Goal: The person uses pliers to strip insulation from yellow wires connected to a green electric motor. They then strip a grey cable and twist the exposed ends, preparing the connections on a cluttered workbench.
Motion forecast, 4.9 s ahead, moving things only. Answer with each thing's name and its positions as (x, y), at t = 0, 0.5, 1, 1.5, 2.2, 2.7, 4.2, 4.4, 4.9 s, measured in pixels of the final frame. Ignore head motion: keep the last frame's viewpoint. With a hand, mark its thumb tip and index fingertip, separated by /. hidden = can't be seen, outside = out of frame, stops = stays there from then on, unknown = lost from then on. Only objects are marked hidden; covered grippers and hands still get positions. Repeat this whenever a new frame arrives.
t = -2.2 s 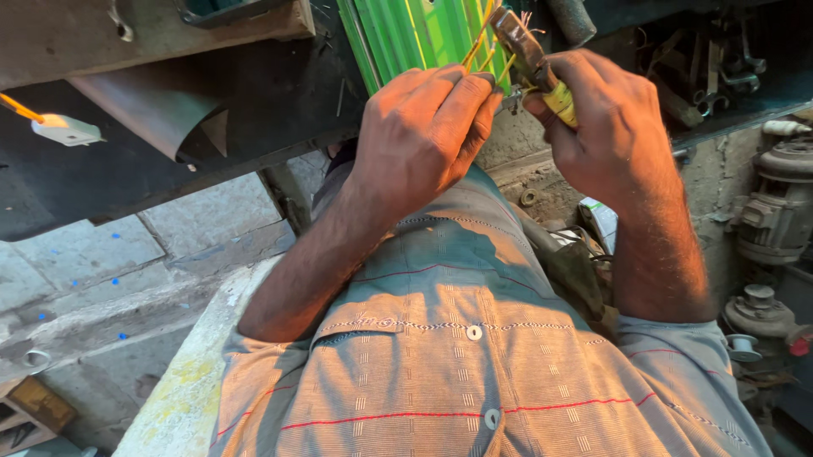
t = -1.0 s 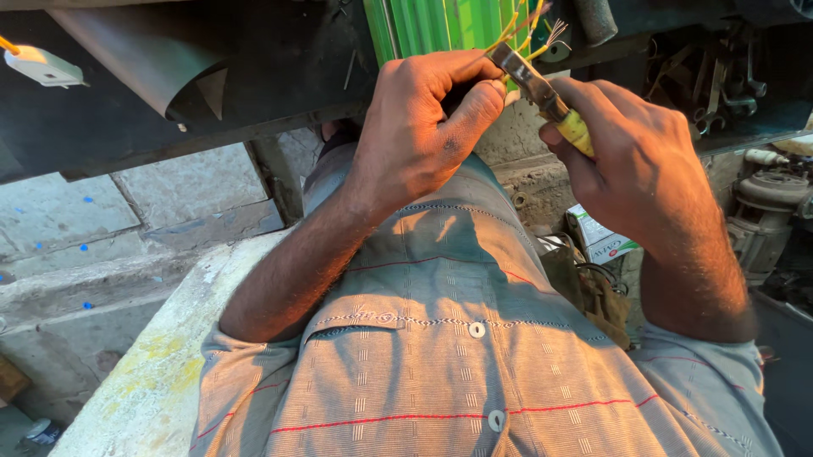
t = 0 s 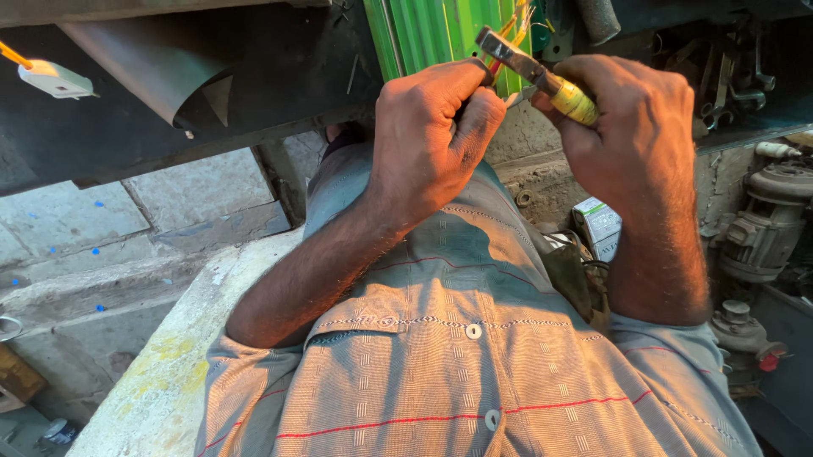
red-handled pliers with yellow tape: (554, 86) (558, 103) (553, 112) (563, 122) (556, 88) (554, 80) (582, 113) (561, 114) (533, 96)
left hand: (497, 89)/(468, 111) (502, 98)/(497, 90) (499, 98)/(502, 94) (517, 119)/(509, 94) (524, 104)/(505, 100) (516, 95)/(501, 95) (480, 117)/(477, 86) (471, 102)/(475, 79) (474, 94)/(475, 84)
right hand: (538, 99)/(560, 80) (538, 118)/(559, 96) (539, 132)/(560, 110) (550, 153)/(577, 93) (559, 100)/(561, 76) (545, 83)/(563, 50) (556, 123)/(567, 107) (545, 135)/(557, 92) (524, 115)/(537, 92)

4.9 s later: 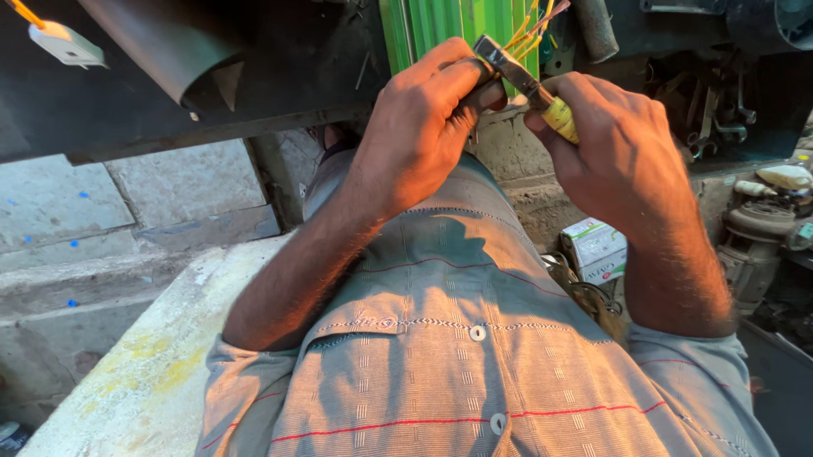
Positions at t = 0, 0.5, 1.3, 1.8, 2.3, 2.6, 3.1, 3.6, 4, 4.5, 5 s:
red-handled pliers with yellow tape: (545, 104) (548, 91) (598, 122) (539, 102) (542, 74) (539, 59) (544, 35) (763, 16) (615, 83) (530, 40) outside
yellow motor lead wires: (527, 30) (519, 33) (526, 35) (507, 38) (511, 31) (501, 29) (486, 38) (509, 27) (488, 39) outside (463, 4)
left hand: (491, 98)/(493, 88) (505, 89)/(486, 91) (487, 108)/(489, 74) (469, 84)/(475, 82) (484, 69)/(475, 74) (481, 63)/(465, 71) (480, 65)/(470, 71) (494, 75)/(492, 68) (377, 51)/(374, 23) (435, 82)/(425, 59) (409, 89)/(400, 59)
right hand: (535, 122)/(549, 101) (537, 102)/(561, 81) (568, 127)/(581, 110) (523, 118)/(539, 81) (524, 85)/(543, 78) (524, 72)/(542, 56) (536, 47)/(541, 27) (736, 11)/(707, 18) (605, 83)/(581, 80) (520, 97)/(567, 5) (496, 49)/outside

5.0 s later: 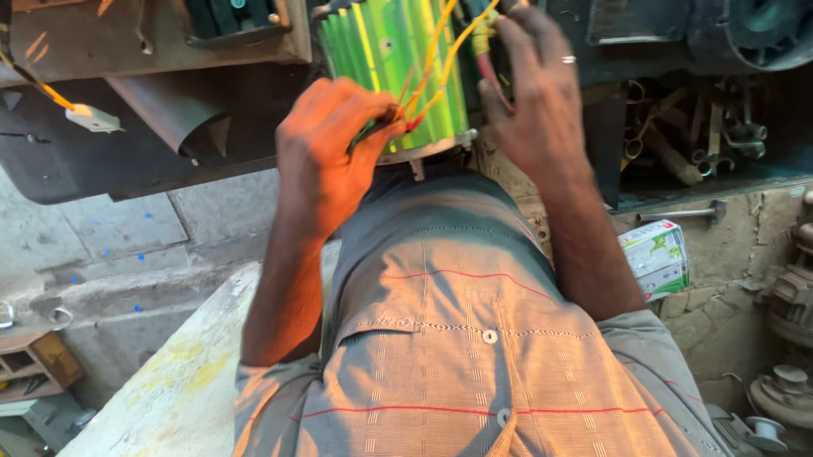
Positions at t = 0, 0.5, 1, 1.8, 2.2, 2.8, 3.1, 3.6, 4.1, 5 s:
yellow motor lead wires: (440, 57) (450, 43) (470, 25) (468, 1) (463, 1) (459, 20) (450, 21) (447, 32) (445, 33) (432, 63)
left hand: (402, 124)/(391, 101) (416, 119)/(406, 94) (412, 121)/(417, 96) (427, 112)/(419, 94) (429, 108)/(417, 96) (434, 112)/(420, 101) (430, 110)/(417, 101) (429, 114)/(415, 105) (427, 114)/(414, 108) (409, 128)/(400, 123)
right hand: (489, 81)/(508, 19) (470, 97)/(478, 76) (565, 71)/(586, 55) outside outside outside outside outside outside outside

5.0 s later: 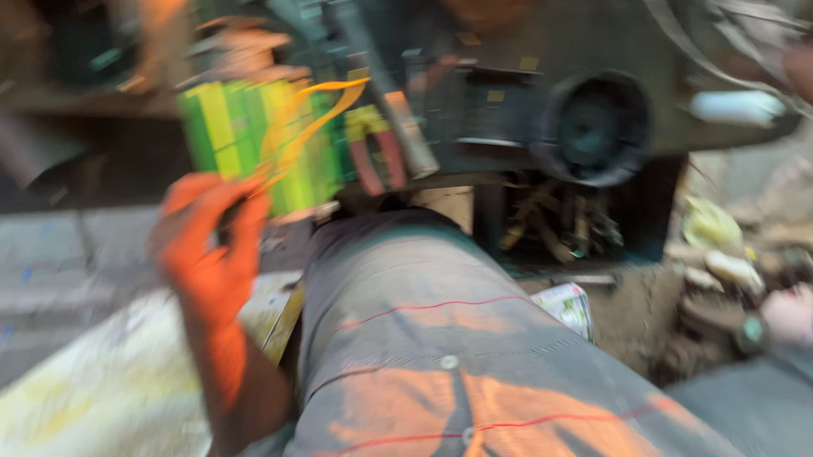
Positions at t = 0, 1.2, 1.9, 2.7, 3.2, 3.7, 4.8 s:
large metal scissors: hidden (391, 251) (383, 249) (451, 209) (456, 98) hidden hidden
yellow motor lead wires: (295, 127) (310, 114) (306, 109) (275, 120) (239, 137) (239, 137) (244, 128)
left hand: (260, 189)/(247, 185) (312, 194)/(307, 180) (309, 191)/(306, 177) (238, 193)/(233, 178) (196, 225)/(116, 179) (237, 215)/(185, 188) (232, 192)/(217, 179)
right hand: (793, 30)/(794, 49) (380, 322)/(395, 292) (363, 324)/(401, 299) (420, 276)/(436, 274) (441, 142)/(473, 139) unknown

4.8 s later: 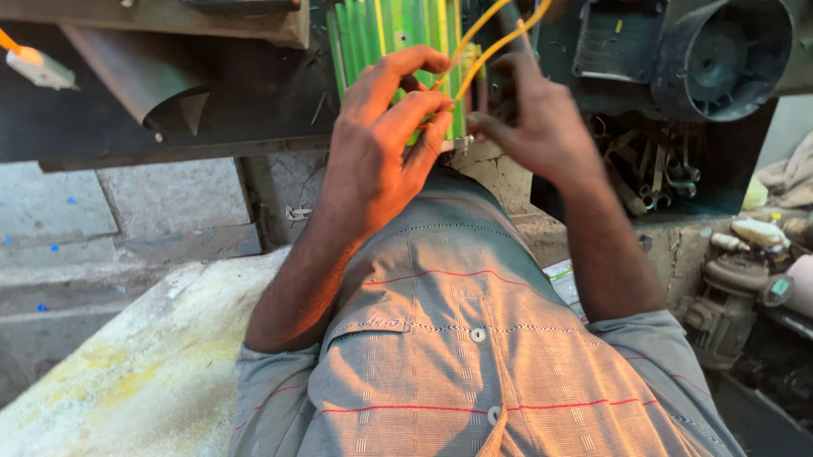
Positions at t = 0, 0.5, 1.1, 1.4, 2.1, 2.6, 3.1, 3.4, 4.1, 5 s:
red-handled pliers with yellow tape: (478, 61) (478, 61) (482, 53) (504, 94) (581, 141) (637, 139) (533, 161) (511, 149) (500, 141) (539, 103)
left hand: (444, 121)/(438, 106) (439, 124)/(437, 113) (440, 121)/(439, 108) (440, 113)/(441, 101) (449, 115)/(445, 107) (452, 121)/(455, 105) (460, 120)/(457, 111) (458, 118)/(457, 102) (467, 125)/(454, 113) (474, 124)/(464, 120)
right hand: (472, 117)/(499, 61) (471, 126)/(493, 49) (511, 86)/(510, 74) (538, 120)/(532, 137) (582, 174)/(564, 157) (643, 193)/(611, 149) (514, 170)/(510, 153) (485, 160)/(493, 125) (473, 156)/(483, 120) (508, 107)/(519, 102)

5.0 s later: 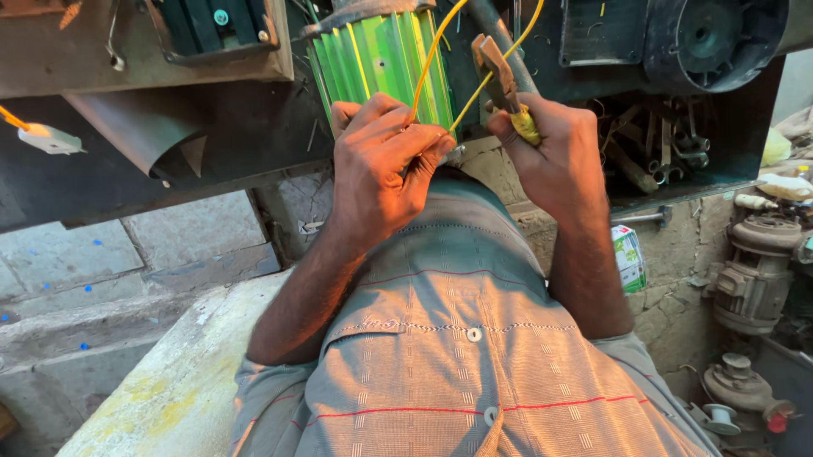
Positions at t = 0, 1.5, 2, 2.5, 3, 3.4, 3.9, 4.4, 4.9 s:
red-handled pliers with yellow tape: (516, 112) (568, 144) (496, 160) (478, 148) (481, 139) (522, 148) (483, 64) (524, 50) (524, 50)
yellow motor lead wires: (460, 66) (447, 73) (444, 79) (448, 72) (453, 58) (461, 55) (452, 106) (458, 97) (493, 80)
left hand: (453, 140)/(442, 138) (454, 142)/(441, 134) (451, 140)/(437, 130) (449, 140)/(440, 129) (453, 141)/(444, 136) (454, 139)/(447, 128) (430, 184)/(436, 158) (395, 194)/(390, 177) (389, 188)/(385, 180)
right hand: (489, 115)/(499, 108) (550, 179)/(566, 140) (485, 173)/(488, 147) (469, 162)/(475, 130) (465, 148)/(474, 126) (505, 165)/(511, 138) (456, 109)/(472, 59) (513, 129)/(522, 102) (595, 125)/(617, 106)

